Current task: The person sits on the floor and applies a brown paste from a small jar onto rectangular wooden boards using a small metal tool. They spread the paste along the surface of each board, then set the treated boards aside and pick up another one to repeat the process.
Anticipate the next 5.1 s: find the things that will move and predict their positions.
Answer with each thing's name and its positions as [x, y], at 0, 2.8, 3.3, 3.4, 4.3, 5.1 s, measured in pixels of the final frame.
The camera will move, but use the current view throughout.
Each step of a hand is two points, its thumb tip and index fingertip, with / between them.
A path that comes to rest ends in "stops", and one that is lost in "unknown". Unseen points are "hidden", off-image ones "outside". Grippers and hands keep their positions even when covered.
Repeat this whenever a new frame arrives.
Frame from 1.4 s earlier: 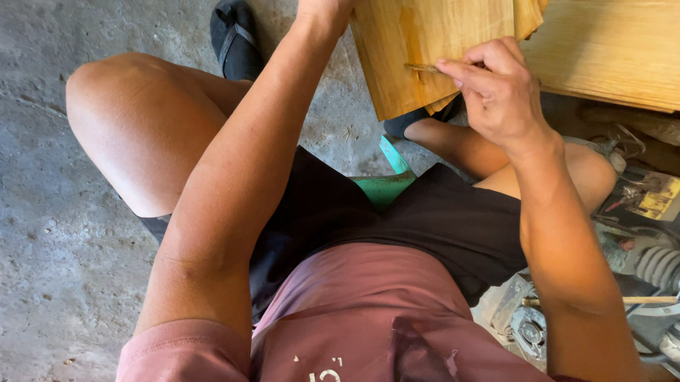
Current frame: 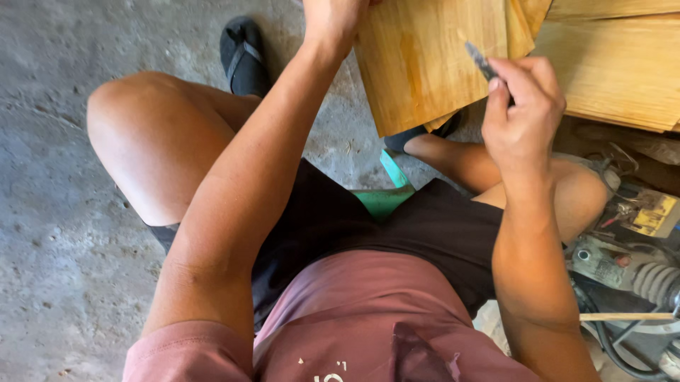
small metal knife: [487, 69] [447, 121] [509, 13] [526, 16] outside [462, 20]
small wooden palette with brown paste: hidden hidden outside outside outside [440, 13]
long pale wooden board: [429, 58] [429, 58] [429, 58] [429, 58] [429, 58] outside
right hand: [501, 81]/[493, 61] [465, 122]/[455, 114] [478, 33]/[483, 35] [483, 20]/[491, 22] outside [443, 40]/[456, 41]

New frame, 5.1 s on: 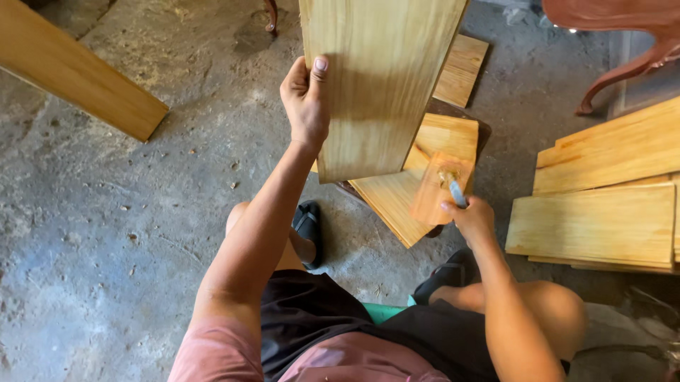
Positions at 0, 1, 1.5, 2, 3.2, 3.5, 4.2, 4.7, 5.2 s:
small metal knife: [458, 195] [469, 154] [524, 159] [515, 172] [494, 141] [498, 138] [502, 117] [502, 111] [478, 130]
small wooden palette with brown paste: [442, 189] [453, 196] stops
long pale wooden board: [374, 69] [392, 94] [388, 110] [390, 118] [384, 116] [383, 116] [391, 123] [393, 120] [397, 129]
left hand: [324, 59]/[329, 73] [365, 102]/[355, 99] [404, 74]/[397, 65] [391, 109]/[392, 86] unknown
right hand: [444, 205]/[456, 208] [465, 168]/[465, 162] [513, 168]/[515, 165] [511, 183]/[512, 176] [507, 152]/[503, 144] [515, 154]/[509, 142] [542, 138]/[519, 126] [527, 122]/[512, 114] [462, 153]/[479, 137]

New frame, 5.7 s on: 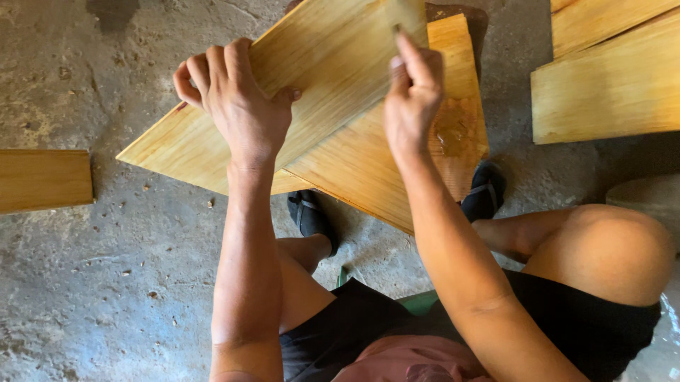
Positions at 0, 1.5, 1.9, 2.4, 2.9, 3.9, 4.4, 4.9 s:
small metal knife: [397, 29] hidden [384, 16] [401, 22] [412, 24] hidden hidden hidden
right hand: [380, 67]/[384, 38] outside [385, 53]/[387, 22] [396, 39]/[405, 11] [397, 46]/[405, 23] unknown

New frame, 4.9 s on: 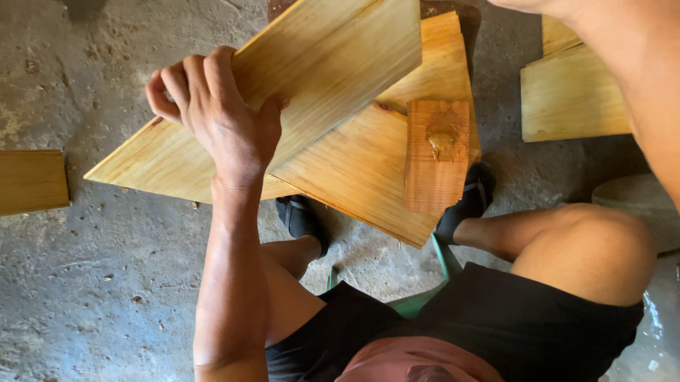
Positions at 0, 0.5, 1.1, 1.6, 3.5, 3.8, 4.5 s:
small metal knife: hidden hidden [493, 93] [438, 136] hidden hidden [382, 39]
long pale wooden board: [285, 90] [286, 79] [274, 94] [270, 109] [247, 107] [257, 105] [282, 100]

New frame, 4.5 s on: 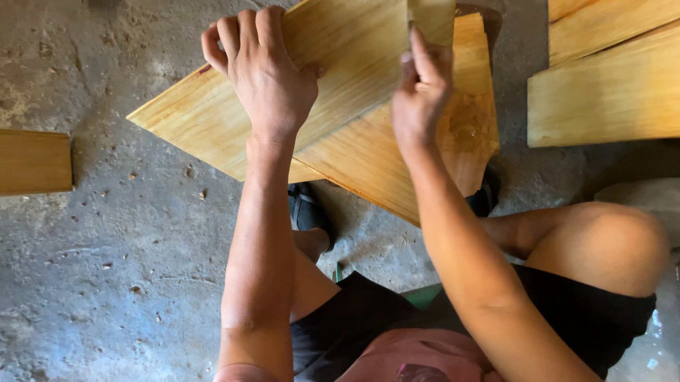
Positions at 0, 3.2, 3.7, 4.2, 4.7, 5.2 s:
small metal knife: [410, 21] [366, 43] [346, 60] [357, 51] [368, 42] [421, 37]
right hand: [406, 53]/[410, 23] [365, 77]/[353, 51] [374, 71]/[361, 51] [427, 50]/[411, 27] [377, 72]/[372, 45] [424, 56]/[425, 24]

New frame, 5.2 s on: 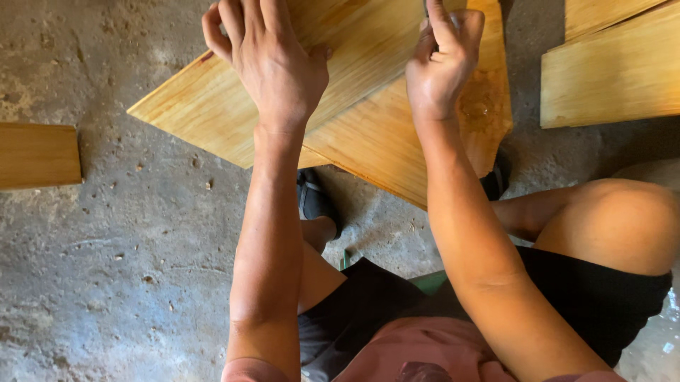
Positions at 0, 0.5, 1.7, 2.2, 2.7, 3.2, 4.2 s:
small metal knife: [426, 8] [361, 18] hidden [391, 13] [424, 11] [401, 7] outside
right hand: [431, 30]/outside [372, 69]/[365, 34] unknown

